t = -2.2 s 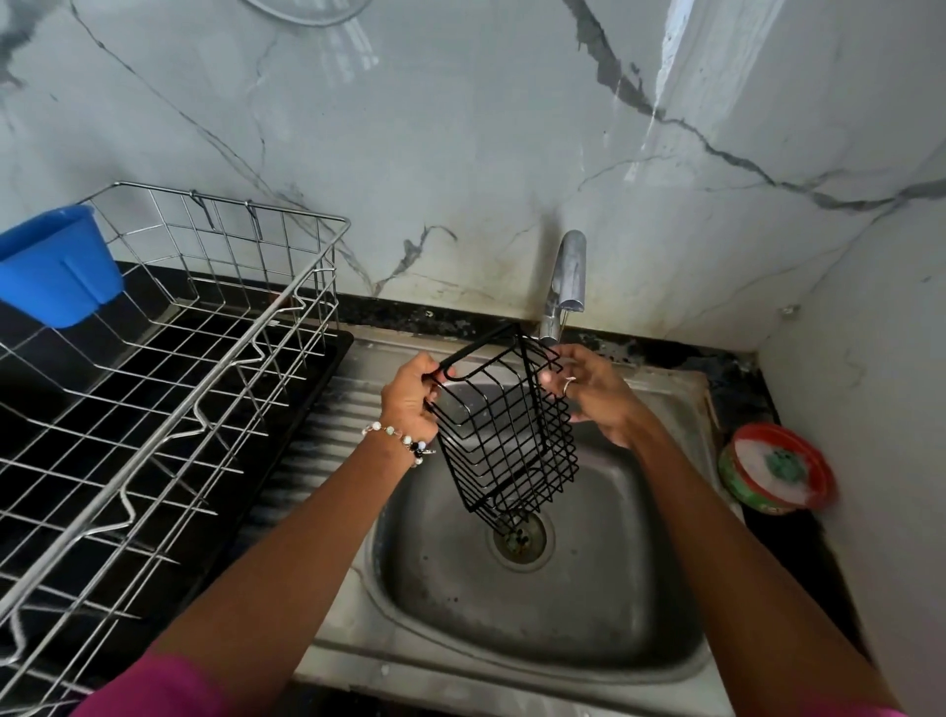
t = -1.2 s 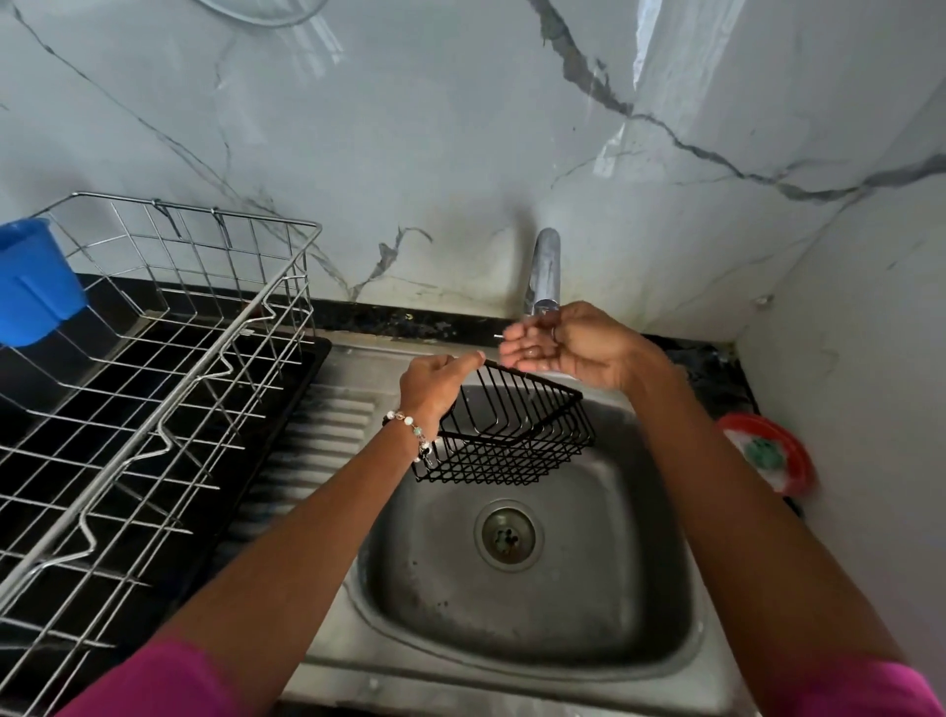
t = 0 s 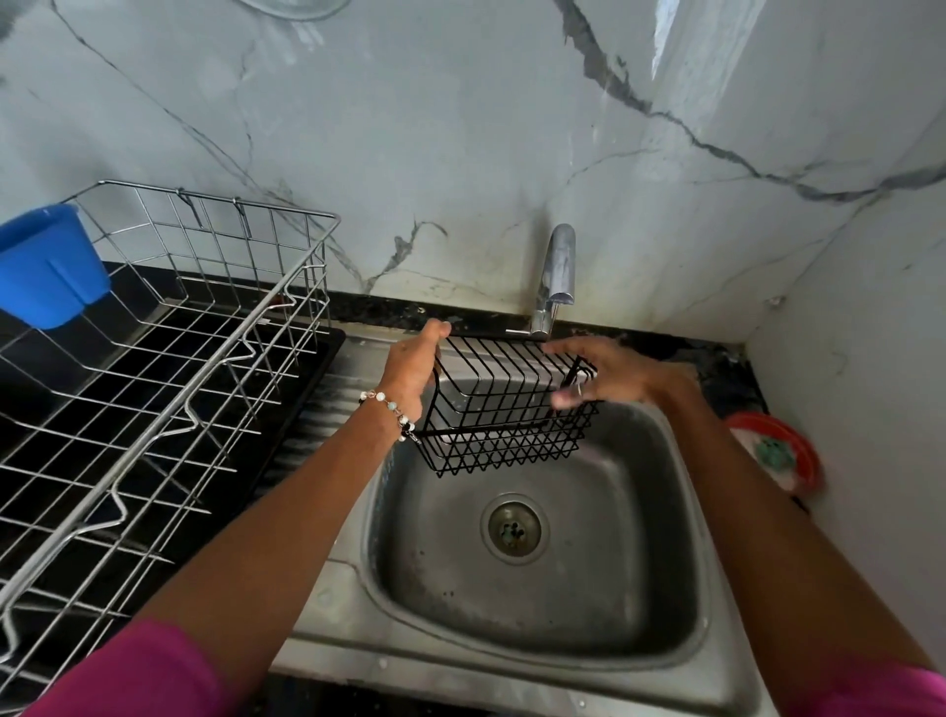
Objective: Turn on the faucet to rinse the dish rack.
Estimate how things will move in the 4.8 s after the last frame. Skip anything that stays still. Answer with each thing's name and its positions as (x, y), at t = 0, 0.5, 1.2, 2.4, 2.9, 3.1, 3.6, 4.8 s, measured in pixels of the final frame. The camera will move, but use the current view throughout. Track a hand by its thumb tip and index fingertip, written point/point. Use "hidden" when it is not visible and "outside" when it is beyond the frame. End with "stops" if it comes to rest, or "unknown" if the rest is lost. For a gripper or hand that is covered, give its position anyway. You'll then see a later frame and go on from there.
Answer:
black wire dish rack: (504, 404) (523, 413) (527, 435) (567, 444) (563, 444) (543, 431) (505, 407) (483, 383)
left hand: (451, 327)/(439, 351) (438, 338)/(443, 362) (500, 383)/(439, 387) (524, 395)/(464, 374) (517, 394)/(457, 373) (501, 391)/(437, 371) (468, 385)/(396, 368) (457, 374)/(375, 363)
right hand: (553, 401)/(544, 347) (541, 383)/(539, 355) (565, 369)/(565, 379) (547, 338)/(522, 336) (544, 341)/(516, 339) (552, 332)/(531, 332) (547, 350)/(524, 350) (568, 371)/(540, 370)

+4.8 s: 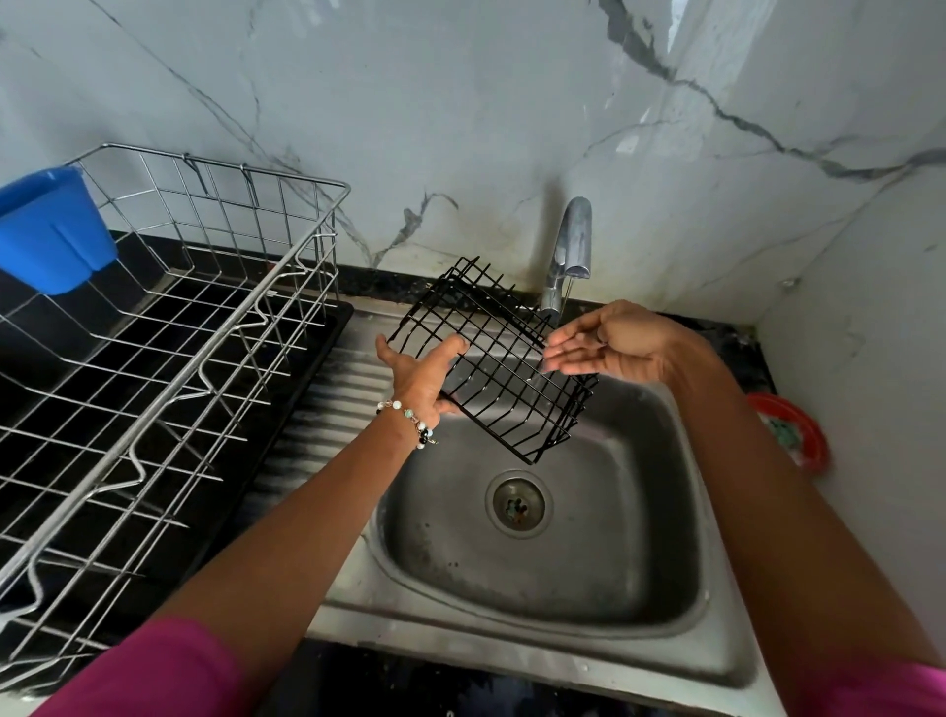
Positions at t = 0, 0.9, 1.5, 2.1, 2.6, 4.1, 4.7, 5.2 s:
black wire dish rack: (494, 359) (475, 342) (513, 403) (542, 404) (558, 412) (601, 382) (598, 378) (568, 370)
left hand: (468, 350)/(385, 338) (449, 339)/(360, 328) (489, 379)/(425, 320) (477, 400)/(485, 360) (504, 400)/(490, 414) (502, 352)/(516, 355) (501, 350)/(511, 339) (475, 384)/(471, 312)
right hand: (580, 348)/(552, 347) (572, 323)/(554, 326) (575, 304)/(560, 295) (577, 326)/(570, 360) (513, 426)/(526, 413) (546, 306)/(528, 310) (539, 325)/(515, 327) (543, 336)/(524, 336)

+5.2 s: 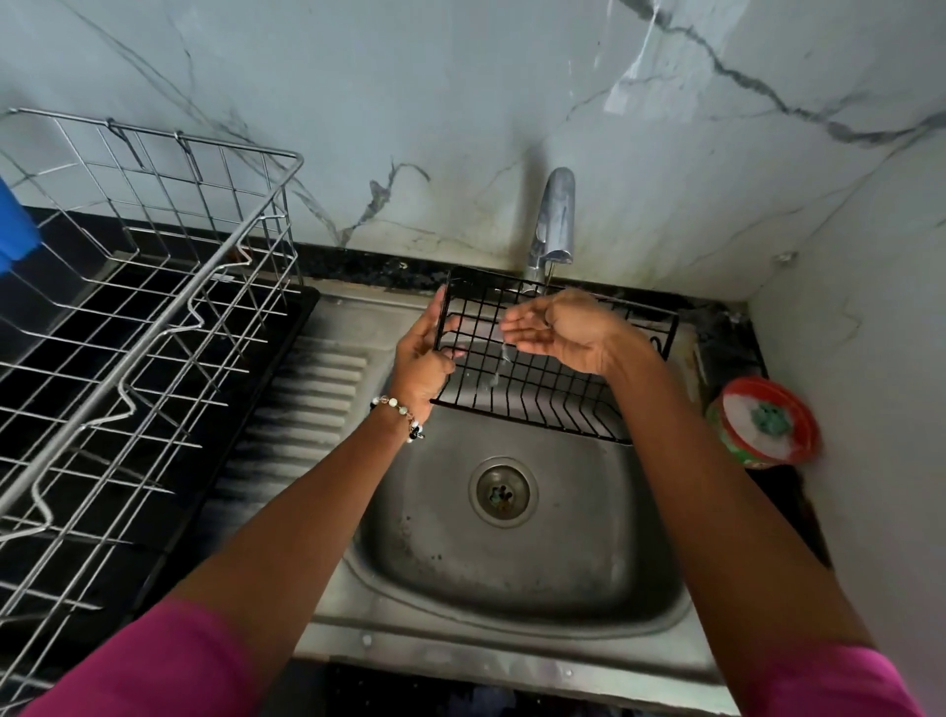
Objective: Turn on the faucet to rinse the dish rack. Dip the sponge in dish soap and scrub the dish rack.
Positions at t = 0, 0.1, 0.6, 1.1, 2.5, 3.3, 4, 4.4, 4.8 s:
black wire dish rack: (550, 358) (540, 355) (514, 337) (501, 310) (433, 420) (471, 423) (538, 430) stops
small green sponge: (772, 420) (772, 420) (772, 420) (772, 420) (772, 420) (772, 420) (760, 416) (743, 413) (765, 394)
chrome faucet lever: hidden hidden hidden hidden (515, 278) (534, 274) stops
left hand: (451, 374)/(444, 297) (442, 371)/(444, 287) (427, 350)/(453, 256) (413, 335)/(441, 244) (355, 390)/(368, 320) (395, 397)/(399, 329) (455, 399)/(483, 372) (462, 419)/(466, 365) (466, 425)/(460, 369)
right hand: (522, 324)/(501, 323) (514, 329)/(489, 328) (524, 338)/(497, 337) (527, 339)/(507, 348) (495, 305)/(480, 298) (581, 420)/(563, 419) (753, 426)/(768, 411) (734, 417)/(737, 405) (766, 394)/(764, 384)

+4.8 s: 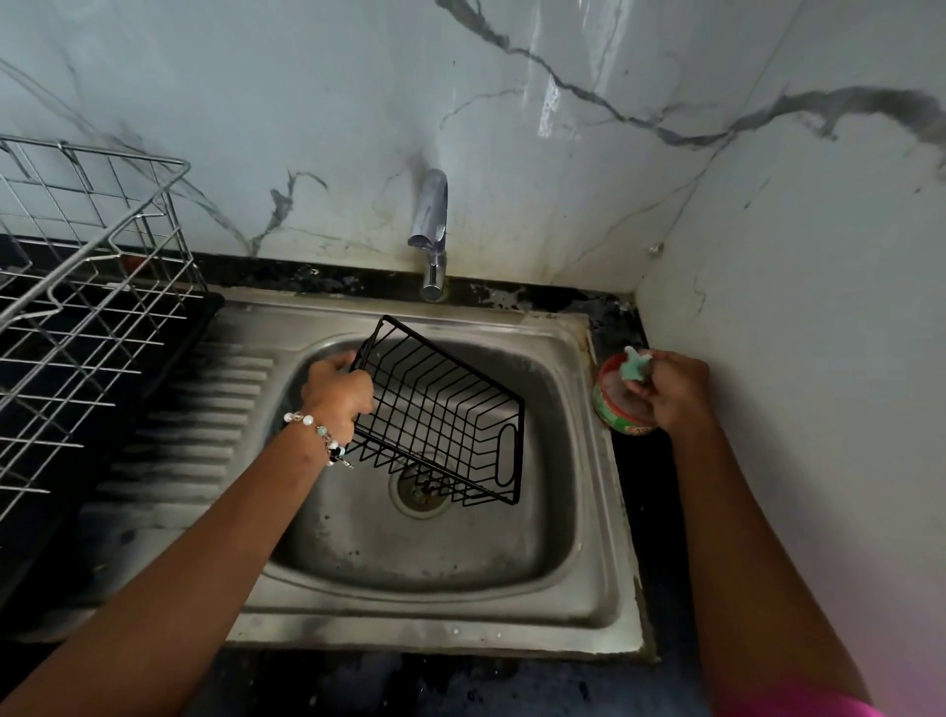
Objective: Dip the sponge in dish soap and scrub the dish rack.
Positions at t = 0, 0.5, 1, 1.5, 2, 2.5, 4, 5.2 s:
black wire dish rack: (436, 414) (435, 420) (438, 420) (448, 413) (439, 405) (437, 422) (424, 396) (431, 395)
small green sponge: (636, 365) (649, 376) (603, 334) hidden hidden hidden (400, 372) (362, 438)
left hand: (361, 410)/(358, 359) (364, 410)/(366, 366) (362, 400)/(354, 361) (347, 363)/(356, 360) (345, 358)/(355, 368) (354, 362)/(359, 345) (337, 349)/(338, 331) (340, 351)/(347, 349)
right hand: (638, 366)/(634, 357) (640, 388)/(645, 370) (592, 348)/(589, 324) (398, 397)/(383, 373) unknown

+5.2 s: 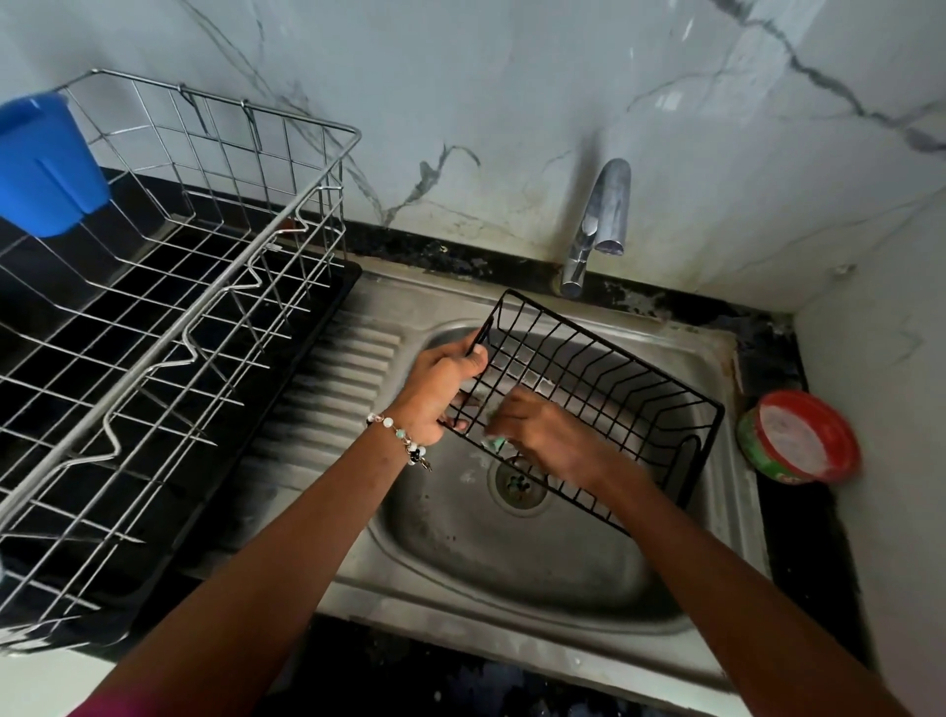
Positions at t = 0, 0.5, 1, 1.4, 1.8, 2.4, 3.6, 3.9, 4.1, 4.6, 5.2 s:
black wire dish rack: (579, 411) (576, 409) (582, 416) (570, 418) (570, 401) (574, 402) (592, 399) (584, 388) (583, 387) (598, 381) (601, 377)
small green sponge: (497, 441) (504, 396) (524, 406) (539, 413) (554, 420) (520, 437) (509, 436) (521, 425) (583, 444) (486, 406) (564, 423)
left hand: (490, 350)/(495, 347) (494, 349)/(494, 335) (500, 352)/(497, 334) (492, 354)/(488, 332) (489, 348)/(485, 334) (490, 347)/(485, 330) (494, 353)/(490, 331) (489, 345)/(482, 313) (488, 345)/(481, 311) (502, 356)/(482, 314) (504, 357)/(492, 315)
right hand: (514, 450)/(491, 445) (520, 419)/(506, 401) (520, 383)/(515, 356) (615, 435)/(614, 423) (563, 422)/(554, 415) (527, 439)/(519, 424) (511, 419)/(509, 420) (532, 429)/(525, 418) (589, 445)/(591, 430) (494, 413)/(481, 402) (572, 430)/(557, 425)

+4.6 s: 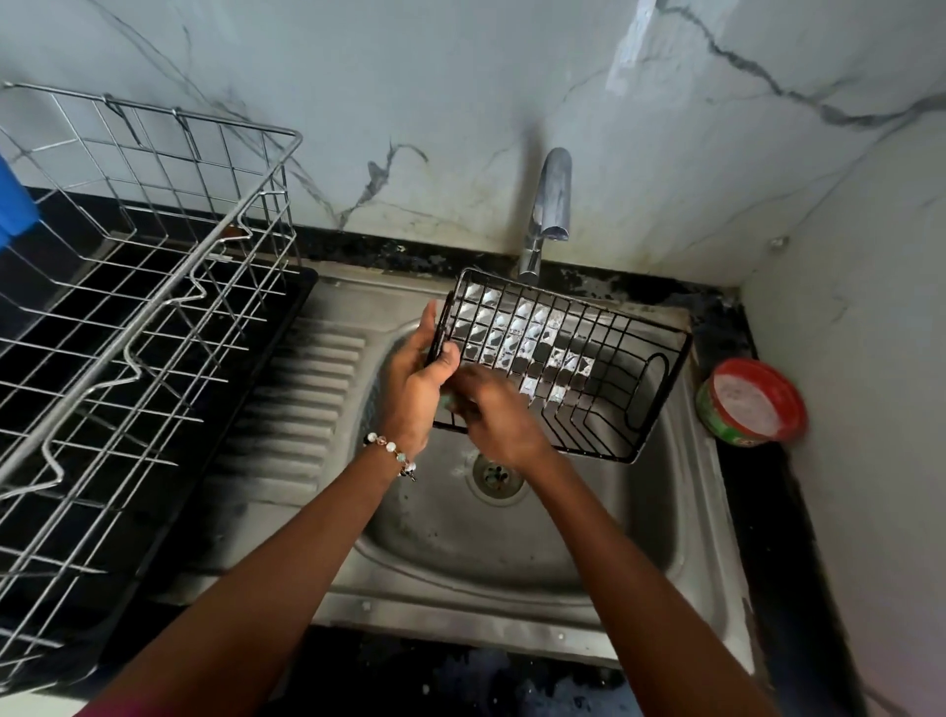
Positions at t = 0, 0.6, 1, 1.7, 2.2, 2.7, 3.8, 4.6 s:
black wire dish rack: (557, 365) (560, 361) (555, 356) (553, 364) (580, 385) (588, 400) (520, 437) (515, 442)
small green sponge: (451, 399) (530, 409) hidden hidden (464, 342) (482, 345) (495, 355) (489, 369)
left hand: (461, 348)/(440, 309) (464, 349)/(449, 310) (461, 347)/(448, 307) (461, 347)/(454, 314) (457, 341)/(479, 358) (467, 346)/(485, 358) (478, 314)/(461, 356) (486, 312)/(457, 348)
right hand: (460, 405)/(446, 396) (538, 416)/(523, 412) (468, 415)/(443, 399) (466, 404)/(453, 415) (463, 370)/(461, 355) (492, 342)/(494, 328) (519, 365)/(515, 347) (502, 398)/(507, 384)

